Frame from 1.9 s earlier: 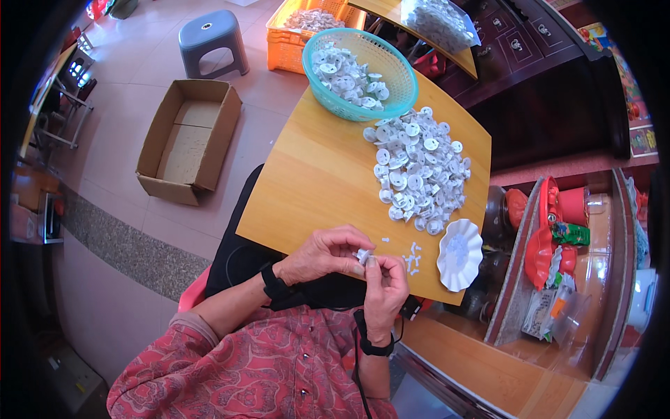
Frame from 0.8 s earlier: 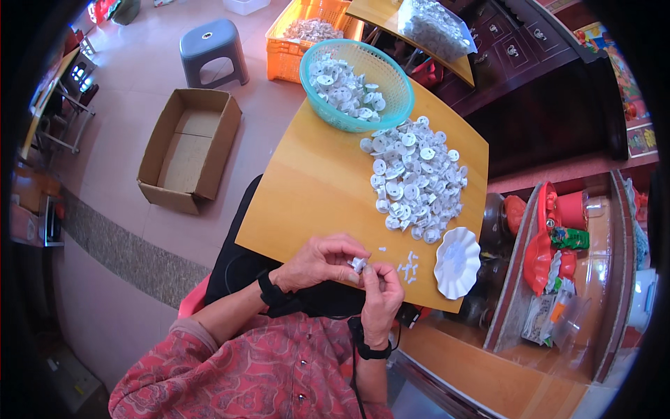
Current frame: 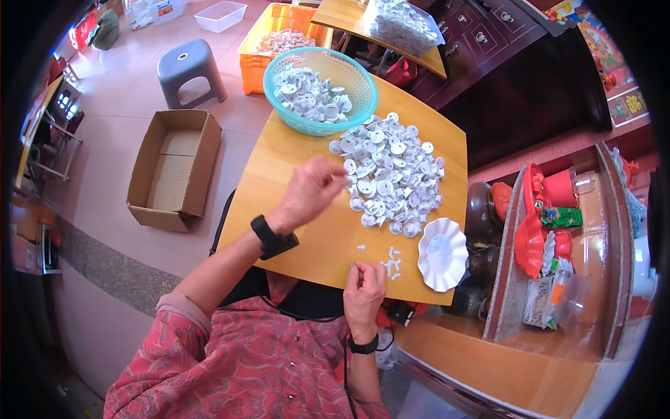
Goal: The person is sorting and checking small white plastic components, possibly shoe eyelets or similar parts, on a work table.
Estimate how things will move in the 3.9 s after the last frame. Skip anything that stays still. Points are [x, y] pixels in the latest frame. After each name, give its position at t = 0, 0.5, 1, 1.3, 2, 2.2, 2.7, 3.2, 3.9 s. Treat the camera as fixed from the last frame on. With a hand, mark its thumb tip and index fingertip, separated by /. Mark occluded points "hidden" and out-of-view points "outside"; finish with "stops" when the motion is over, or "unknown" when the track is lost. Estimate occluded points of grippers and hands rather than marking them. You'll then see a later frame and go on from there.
white round plastic component: [356, 204] [353, 210] [333, 233] [334, 246] [337, 256] [337, 255] [339, 259] [340, 260] [339, 266]
tiny white plastic pin: [361, 247] [360, 247] [361, 262] [358, 265] [351, 272] [343, 265] hidden hidden hidden
left hand: [344, 180]/[342, 168] [349, 214]/[351, 205] [330, 237]/[327, 227] [329, 250]/[332, 241] [323, 253]/[338, 244] [324, 255]/[339, 245] [328, 261]/[342, 248] [331, 265]/[343, 252] [334, 273]/[346, 257]
right hand: [355, 268]/[358, 265] [361, 265]/[363, 250] [349, 282]/[361, 264] [350, 295]/[357, 279] [353, 274]/[356, 272] [347, 268]/[349, 265] [348, 268]/[355, 258] stops

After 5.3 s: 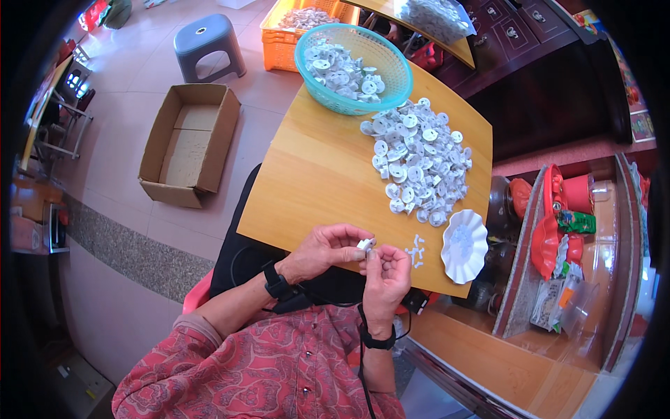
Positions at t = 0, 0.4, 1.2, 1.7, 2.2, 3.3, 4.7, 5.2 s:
white round plastic component: [393, 191] [393, 191] [393, 191] hidden hidden [369, 241] [364, 250] [363, 251]
white round plastic component: [397, 205] [397, 205] [397, 205] [395, 210] hidden [380, 206] stops
tiny white plastic pin: hidden hidden [406, 252] [404, 250] [391, 257] [386, 260] hidden hidden
left hand: [360, 253]/[371, 238] [358, 252]/[368, 237] [382, 152]/[382, 140] [388, 213]/[384, 206] [382, 229]/[385, 215] [355, 233]/[371, 228] [361, 259]/[372, 244] [359, 260]/[372, 245]
right hand: [372, 252]/[381, 249] [372, 250]/[381, 246] [393, 270]/[397, 270] [402, 267]/[405, 254] [393, 279]/[396, 257] [387, 259]/[387, 250] [374, 257]/[387, 245] [373, 257]/[385, 246]

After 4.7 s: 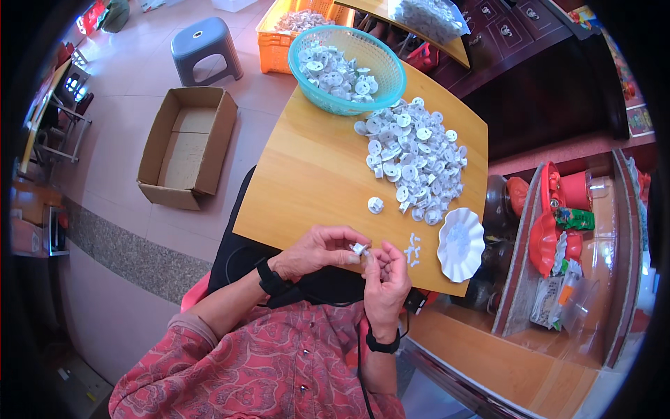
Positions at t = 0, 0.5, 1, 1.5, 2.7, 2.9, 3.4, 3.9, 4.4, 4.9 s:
white round plastic component: [359, 249] [358, 250] [359, 243] [350, 90] hidden hidden hidden hidden hidden hidden
white round plastic component: [375, 205] [375, 205] [375, 205] [375, 205] [364, 243] [361, 241] [364, 240] [363, 244] [364, 249] [364, 250]
tiny white plastic pin: hidden hidden hidden hidden [403, 257] [397, 262] [385, 277] [374, 253] hidden hidden
left hand: [356, 258]/[368, 243] [354, 259]/[367, 244] [355, 252]/[366, 237] [358, 95]/[355, 84] [360, 246]/[361, 231] [359, 238]/[364, 237] [351, 231]/[365, 230] [350, 238]/[366, 232] [352, 249]/[365, 236] [355, 259]/[367, 241]
right hand: [369, 256]/[382, 244] [368, 256]/[380, 245] [373, 249]/[383, 243] [382, 270]/[389, 267] [401, 277]/[406, 264] [396, 279]/[402, 264] [387, 283]/[390, 279] [376, 257]/[378, 259] [371, 255]/[377, 255] [370, 257]/[378, 258]

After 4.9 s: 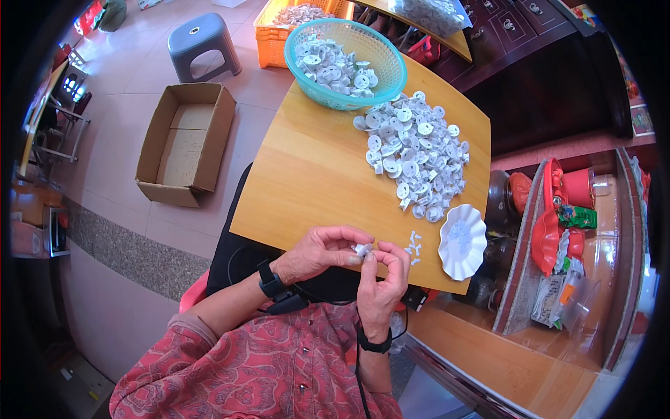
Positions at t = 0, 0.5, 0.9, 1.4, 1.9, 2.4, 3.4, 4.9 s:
white round plastic component: [363, 249] [358, 250] [358, 248] [357, 247] [358, 114] hidden hidden hidden
left hand: [355, 257]/[367, 239] [354, 260]/[367, 243] [353, 257]/[366, 240] [353, 256]/[365, 240] [359, 119]/[361, 115] outside/[522, 349] [206, 398]/[225, 408] [396, 220]/[398, 216]
right hand: [370, 255]/[378, 257] [367, 254]/[373, 254] [368, 253]/[372, 254] [368, 251]/[371, 253] [370, 255]/[374, 257] [372, 260]/[375, 260] [385, 264]/[387, 263] [406, 276]/[409, 263]

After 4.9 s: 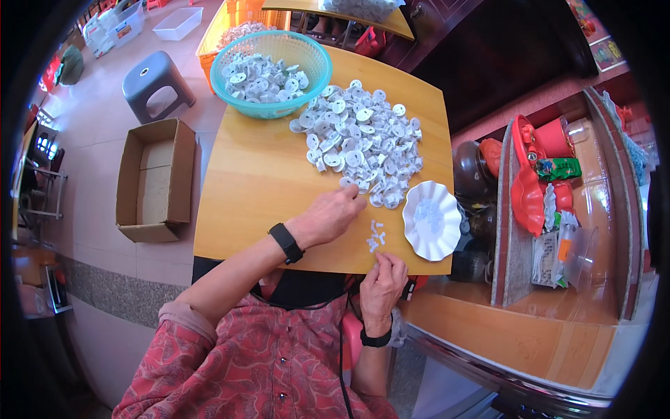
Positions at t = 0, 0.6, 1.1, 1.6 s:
white round plastic component: [347, 184] [319, 226] [311, 234] [307, 242]
left hand: [354, 214]/[355, 208] [319, 234]/[321, 218] [316, 243]/[317, 228] [310, 249]/[314, 235]
right hand: [378, 267]/[378, 253] [360, 275]/[364, 254] [361, 273]/[359, 254] [362, 268]/[362, 249]

